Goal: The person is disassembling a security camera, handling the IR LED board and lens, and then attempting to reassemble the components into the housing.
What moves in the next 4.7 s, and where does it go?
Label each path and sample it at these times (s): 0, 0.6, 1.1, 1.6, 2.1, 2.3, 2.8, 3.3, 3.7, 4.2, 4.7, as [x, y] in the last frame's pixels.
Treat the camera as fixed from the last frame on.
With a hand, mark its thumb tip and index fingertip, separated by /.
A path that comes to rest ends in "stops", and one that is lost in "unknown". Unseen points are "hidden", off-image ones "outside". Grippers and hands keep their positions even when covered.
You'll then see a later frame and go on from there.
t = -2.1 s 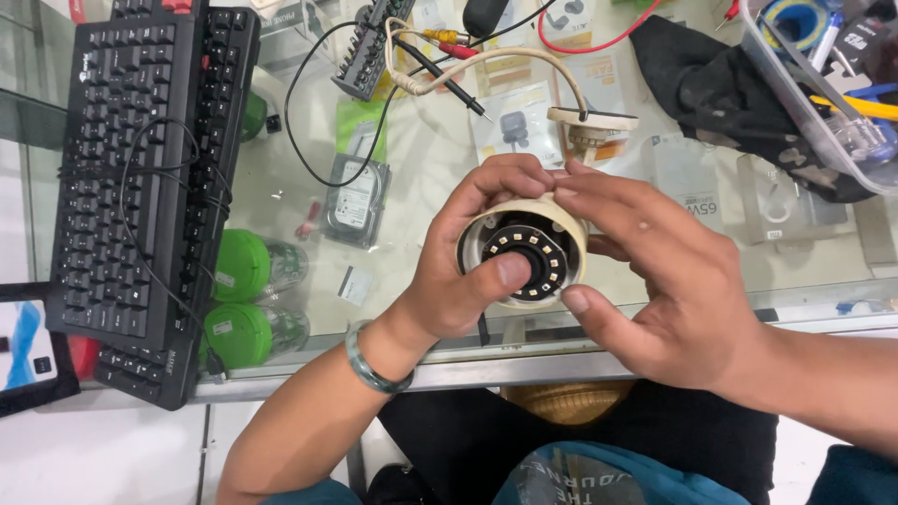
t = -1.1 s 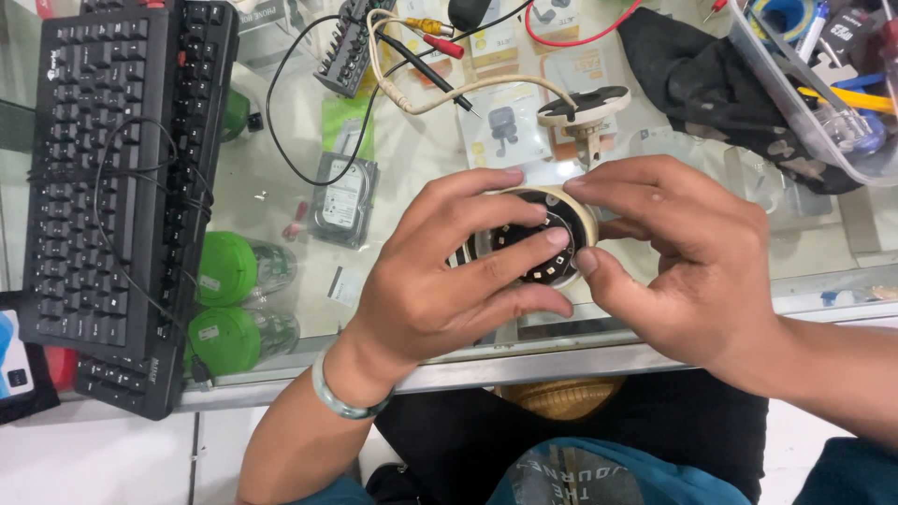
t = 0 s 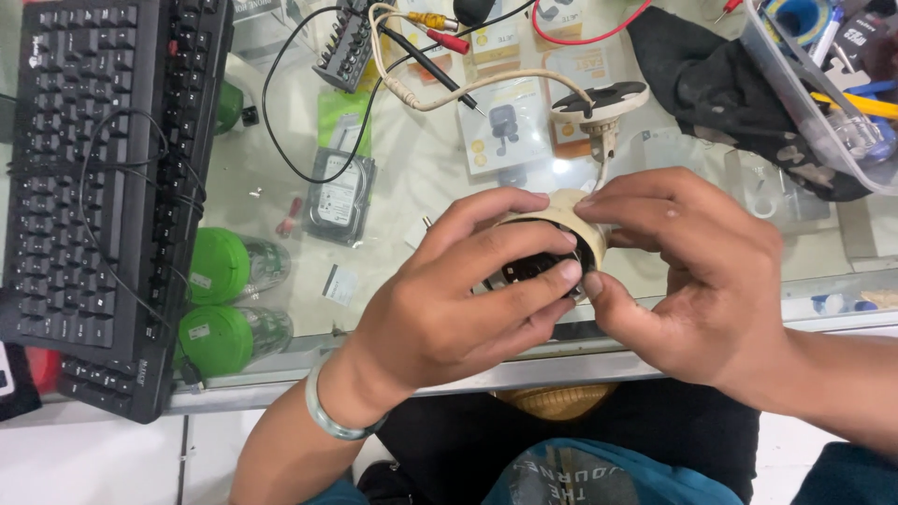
cream cylindrical camera housing: [556, 238] [558, 234] [564, 230] [569, 242] [568, 251] [572, 253] [577, 258] [580, 263] [569, 255] [571, 228] [557, 218]
black IR LED board and lens assembly: [536, 267] [528, 263] [528, 258] [536, 257] [522, 253] [522, 260] [523, 264] [522, 269] [502, 267] [466, 258] [477, 242]
round camera mounting base with cable: [599, 102] [600, 102] [606, 95] [593, 103] [585, 119] [583, 124] [587, 133] [590, 134] [597, 119] [608, 120] [592, 117]
left hand: [576, 297]/[564, 272] [565, 280]/[555, 264] [557, 280]/[554, 266] [563, 290]/[559, 241] [542, 284]/[547, 233] [537, 292]/[548, 250] [535, 301]/[552, 258] [537, 321]/[553, 260] [525, 308]/[537, 260] [483, 284]/[481, 238] [512, 253]/[505, 237]
right hand: [582, 263]/[583, 213] [573, 268]/[579, 216] [571, 266]/[577, 218] [576, 267]/[586, 225] [537, 315]/[554, 201] [531, 306]/[560, 213] [531, 311]/[560, 221] [535, 314]/[564, 222] [542, 306]/[555, 209] [558, 278]/[557, 175] [545, 259]/[556, 194]

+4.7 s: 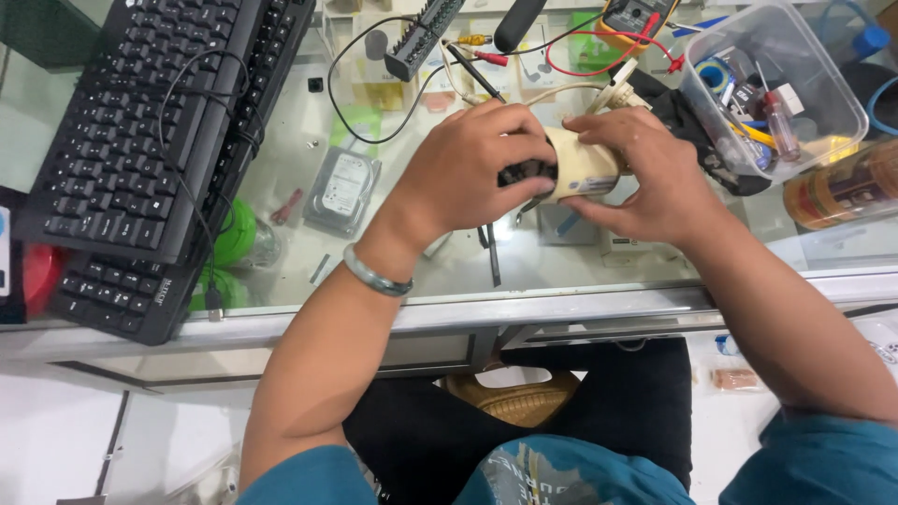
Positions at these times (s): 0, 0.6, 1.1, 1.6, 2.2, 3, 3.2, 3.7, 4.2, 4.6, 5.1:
cream cylindrical camera housing: [579, 164] [578, 145] [620, 149] [615, 165] [595, 164] [638, 145] [632, 160] [623, 174] [616, 180] stops
black IR LED board and lens assembly: [523, 173] [511, 156] [552, 143] [551, 180] [534, 182] [566, 190] [562, 183] [560, 184] [547, 200] stops
round camera mounting base with cable: [613, 88] [639, 71] [632, 75] [630, 77] [634, 79] [651, 76] [643, 78] [634, 86] stops
left hand: [548, 183]/[547, 167] [538, 167]/[540, 172] [572, 150]/[565, 122] [610, 191]/[591, 126] [576, 183]/[562, 145] [622, 238]/[604, 109] [594, 205]/[591, 147] [604, 187]/[594, 131] [593, 214]/[584, 151] [583, 201]/[578, 156] [579, 194]/[572, 161]
right hand: [564, 200]/[582, 142] [567, 191]/[585, 134] [618, 194]/[667, 152] [616, 205]/[663, 169] [583, 206]/[636, 161] [643, 196]/[687, 116] [646, 204]/[673, 125] [647, 208]/[661, 132] [637, 214]/[647, 134] [629, 222]/[641, 139] [631, 218]/[636, 147]

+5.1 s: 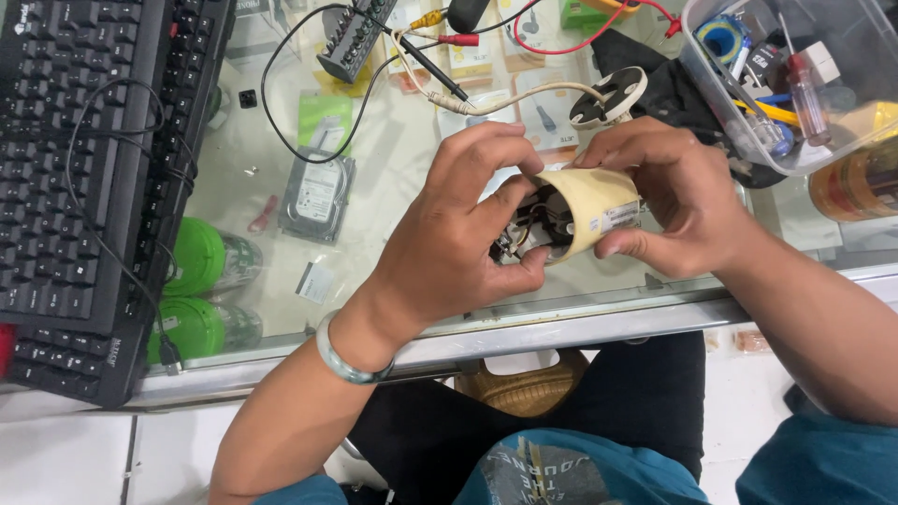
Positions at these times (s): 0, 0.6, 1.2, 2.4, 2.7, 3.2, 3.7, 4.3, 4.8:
cream cylindrical camera housing: [584, 209] [579, 208] [587, 222] [591, 223] [593, 217] [550, 136] [535, 183] [525, 211] [526, 204]
black IR LED board and lens assembly: [505, 245] [501, 244] hidden [487, 243] [495, 248] [440, 100] [549, 220] [583, 215] [584, 169]
round camera mounting base with cable: [609, 97] [608, 100] [598, 102] [583, 99] [591, 101] hidden hidden [550, 93] [556, 94]
left hand: [543, 233]/[529, 199] [537, 238]/[520, 199] [554, 252]/[530, 197] [535, 243]/[534, 203] [558, 239]/[543, 188] [594, 256]/[537, 95] [557, 263]/[542, 125] [557, 266]/[577, 143] [548, 270]/[539, 139]
right hand: [610, 253]/[613, 165] [602, 250]/[593, 176] [609, 271]/[607, 187] [633, 253]/[637, 181] [636, 245]/[638, 175] [586, 211]/[642, 141] [632, 181]/[603, 135] [590, 275]/[580, 175] [607, 213]/[588, 160]

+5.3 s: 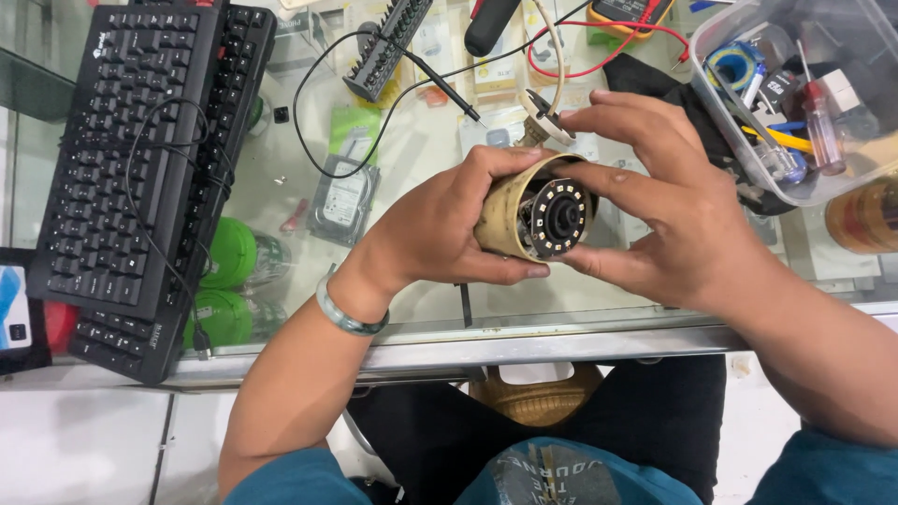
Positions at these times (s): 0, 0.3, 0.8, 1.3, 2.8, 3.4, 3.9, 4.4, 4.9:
cream cylindrical camera housing: [526, 210] [527, 202] [537, 203] [547, 219] [516, 218] [507, 226] [505, 223] [514, 214] [517, 199]
black IR LED board and lens assembly: [560, 217] [564, 213] [580, 219] [588, 241] [610, 206] [599, 215] [593, 210] [590, 208] [590, 194]
round camera mounting base with cable: [547, 118] [546, 114] [531, 98] [531, 95] [543, 81] [529, 78] [528, 77] [523, 72] [529, 66]
left hand: [541, 276]/[535, 161] [540, 266]/[534, 156] [559, 263]/[533, 174] [564, 263]/[557, 188] [550, 260]/[552, 171] [562, 277]/[556, 182] [572, 257]/[558, 170] [572, 233]/[560, 180] [554, 209]/[567, 173]
right hand: [553, 248]/[560, 172] [548, 238]/[558, 170] [564, 242]/[572, 167] [580, 293]/[591, 189] [587, 242]/[589, 161] [590, 259]/[575, 168] [600, 253]/[574, 158] [591, 227]/[577, 166] [584, 240]/[583, 156]

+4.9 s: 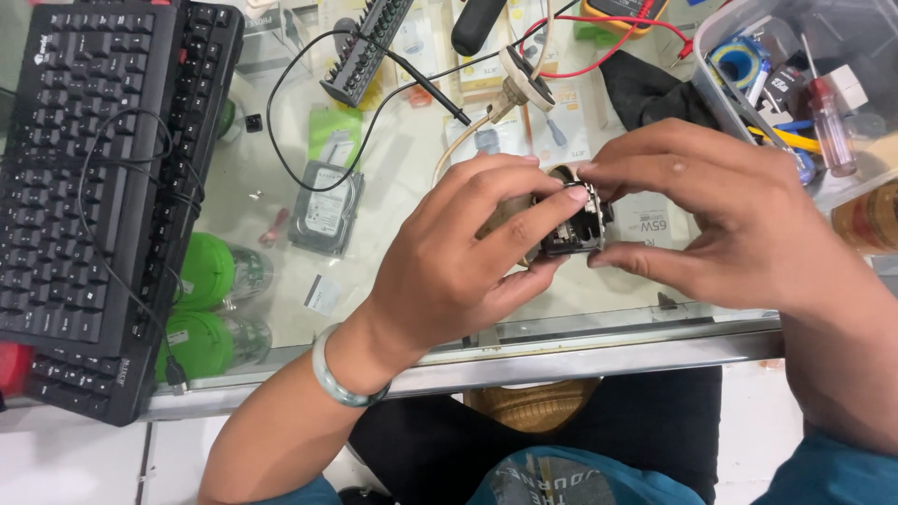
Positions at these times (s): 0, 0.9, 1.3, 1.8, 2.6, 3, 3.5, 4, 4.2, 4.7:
cream cylindrical camera housing: [516, 224] [521, 226] [523, 226] [509, 248] [508, 249] [493, 277] [496, 277] [495, 252] [491, 259] [488, 269]
black IR LED board and lens assembly: [596, 217] [577, 218] [587, 232] [557, 218] [563, 222] [554, 267] [558, 270] [545, 285] [534, 293] [524, 296]
round camera mounting base with cable: [526, 79] [525, 77] [545, 77] [545, 83] [541, 85] [534, 90] [540, 89] stops
left hand: [556, 232]/[574, 199] [538, 239]/[559, 189] [577, 262]/[566, 176] [582, 263]/[537, 179] [566, 290]/[563, 190] [558, 323]/[557, 230] [566, 327]/[556, 237] [557, 327]/[579, 247] [550, 332]/[576, 261] [533, 349]/[548, 260]
right hand: [590, 265]/[587, 175] [574, 253]/[574, 177] [584, 286]/[615, 178] [604, 257]/[619, 133] [575, 265]/[582, 178] [562, 288]/[575, 216] [568, 301]/[591, 180] [564, 316]/[569, 213] [555, 322]/[569, 230] [552, 341]/[583, 256]

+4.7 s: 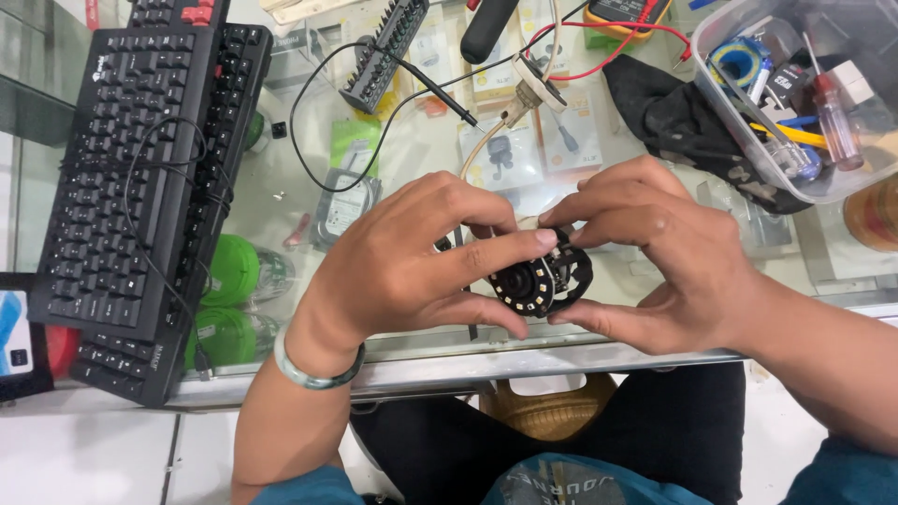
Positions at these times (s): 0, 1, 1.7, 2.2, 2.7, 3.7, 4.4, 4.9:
cream cylindrical camera housing: [488, 252] [482, 258] [534, 230] [530, 236] [504, 277] [490, 278] [489, 263] [503, 273]
black IR LED board and lens assembly: [522, 279] [534, 293] [553, 282] [553, 289] [546, 285] [540, 268] [540, 246] [548, 266]
round camera mounting base with cable: [539, 83] [537, 85] [563, 74] [557, 75] [548, 80] [538, 85] stops
left hand: [532, 331]/[542, 241] [542, 325]/[558, 268] [542, 307]/[559, 278] [541, 318]/[559, 283] [540, 323]/[551, 248] [541, 320]/[540, 256] [536, 316]/[539, 234] [532, 302]/[550, 236]
right hand: [551, 323]/[578, 241] [561, 297]/[574, 247] [567, 258]/[561, 235] [566, 274]/[556, 240] [553, 294]/[555, 231] [555, 316]/[555, 218] [573, 308]/[568, 190] [564, 276]/[560, 207]

